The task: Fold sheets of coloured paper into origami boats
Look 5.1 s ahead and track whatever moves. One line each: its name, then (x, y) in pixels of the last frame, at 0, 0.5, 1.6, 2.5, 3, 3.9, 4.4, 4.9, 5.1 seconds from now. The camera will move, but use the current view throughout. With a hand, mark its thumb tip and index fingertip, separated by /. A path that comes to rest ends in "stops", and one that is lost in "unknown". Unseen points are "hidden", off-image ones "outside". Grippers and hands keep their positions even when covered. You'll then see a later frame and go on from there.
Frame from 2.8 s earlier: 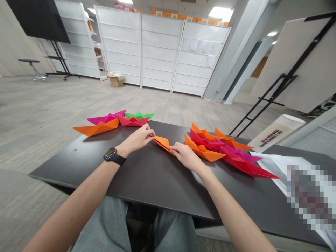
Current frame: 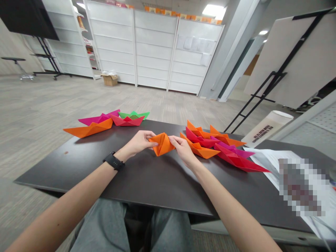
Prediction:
orange origami paper boat: (162, 144) (161, 147) (161, 141) (164, 134) (164, 133) (162, 136) (160, 143) (161, 145) (162, 149)
left hand: (161, 145)/(159, 142) (158, 136)/(159, 142) (156, 132)/(156, 135) (154, 132)/(149, 129) (152, 131)/(147, 126) (155, 134)/(153, 131) (157, 139)/(155, 138) (157, 142)/(156, 138) (157, 149)/(157, 142)
right hand: (168, 138)/(163, 140) (169, 139)/(165, 141) (172, 136)/(170, 138) (176, 133)/(177, 135) (175, 134)/(176, 135) (172, 137)/(176, 137) (165, 147)/(158, 146) (167, 145)/(160, 145) (167, 143)/(163, 140)

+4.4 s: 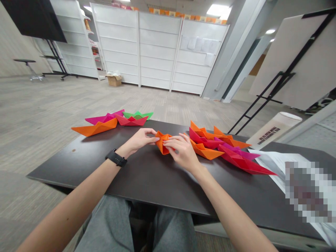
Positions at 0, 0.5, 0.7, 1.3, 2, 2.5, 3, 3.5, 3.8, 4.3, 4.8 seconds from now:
orange origami paper boat: (163, 143) (164, 145) (166, 149) (167, 134) (168, 132) (168, 131) (169, 132) (169, 129) (168, 133) (168, 150) (222, 174)
left hand: (161, 139)/(158, 138) (161, 142)/(159, 138) (161, 149)/(161, 142) (159, 136)/(154, 137) (155, 133)/(153, 131) (156, 133)/(154, 128) (161, 133)/(160, 131) (155, 124)/(159, 127) (160, 137)/(160, 132) (161, 153)/(163, 150) (165, 164)/(163, 155)
right hand: (169, 147)/(162, 145) (170, 145)/(164, 145) (170, 143)/(167, 140) (176, 136)/(179, 128) (178, 134)/(180, 134) (178, 134)/(180, 136) (176, 136)/(177, 135) (184, 131)/(180, 132) (176, 137)/(183, 127) (176, 151)/(178, 147) (233, 177)/(232, 182)

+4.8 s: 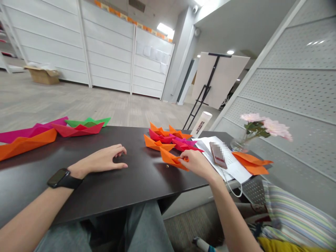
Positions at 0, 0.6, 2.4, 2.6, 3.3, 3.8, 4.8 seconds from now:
orange origami paper boat: (173, 160) (184, 157) stops
orange origami paper: (24, 145) (24, 145) hidden (41, 140) (123, 146) (122, 139) (113, 141)
right hand: (180, 159)/(179, 163) (188, 154)/(186, 153) (112, 172)/(123, 172) (112, 171)/(124, 172) (118, 150)/(118, 138) (125, 143)/(123, 140) (136, 140)/(134, 128)

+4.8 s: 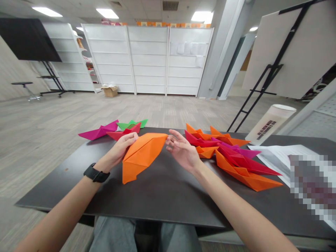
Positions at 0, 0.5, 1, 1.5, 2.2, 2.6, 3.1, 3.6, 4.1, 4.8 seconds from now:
orange origami paper: (143, 154) (141, 156) (147, 161) (150, 147) (149, 147) (152, 141) (146, 141) (148, 134) (125, 195) (145, 213)
left hand: (141, 138)/(136, 143) (146, 144)/(148, 145) (146, 157)/(153, 150) (148, 151)/(149, 142) (137, 153)/(143, 139) (135, 152)/(141, 136) (123, 133)/(121, 118) (111, 126)/(105, 113) (81, 223)/(84, 216) (86, 234)/(122, 208)
right hand: (170, 147)/(168, 133) (159, 147)/(160, 141) (157, 154)/(161, 138) (154, 157)/(156, 148) (162, 143)/(164, 139) (174, 134)/(176, 139) (175, 135)/(180, 138) (181, 129)/(184, 132) (164, 149)/(161, 134) (170, 211)/(156, 191)

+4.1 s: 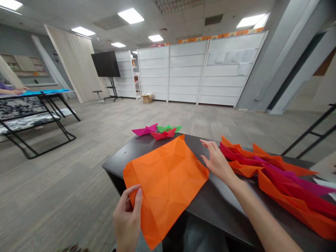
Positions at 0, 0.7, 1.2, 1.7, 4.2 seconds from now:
orange origami paper: (165, 182) (180, 202) (176, 210) (179, 183) (184, 186)
left hand: (140, 189)/(138, 186) (138, 199)/(163, 190) (150, 198)/(164, 192) (156, 180)/(159, 168) unknown
right hand: (199, 155)/(197, 141) (202, 209)/(189, 188) (211, 239)/(195, 211) (208, 198)/(213, 178) (200, 230)/(196, 204)

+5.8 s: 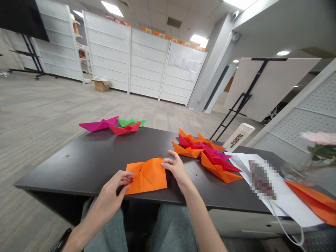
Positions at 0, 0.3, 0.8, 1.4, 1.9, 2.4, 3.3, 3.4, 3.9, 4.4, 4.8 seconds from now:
orange origami paper: (146, 176) (145, 177) (146, 175) (145, 172) (146, 171) (145, 174) (137, 176) (136, 174) (135, 174) (138, 180) (138, 181)
left hand: (128, 183)/(132, 177) (127, 182)/(129, 173) (127, 184)/(133, 177) (131, 185)/(132, 173) (131, 183)/(133, 173) (134, 188)/(136, 171) (134, 199)/(142, 193) (134, 194)/(141, 189) (138, 198)/(144, 188) (126, 168)/(124, 164) (131, 164)/(125, 164)
right hand: (162, 163)/(166, 152) (161, 167)/(159, 161) (161, 170)/(160, 161) (158, 172)/(154, 164) (158, 170)/(161, 159) (158, 171)/(161, 156) (160, 199)/(152, 195) (157, 193)/(153, 194) (156, 183)/(148, 177) (146, 195)/(141, 183) (147, 194)/(141, 183)

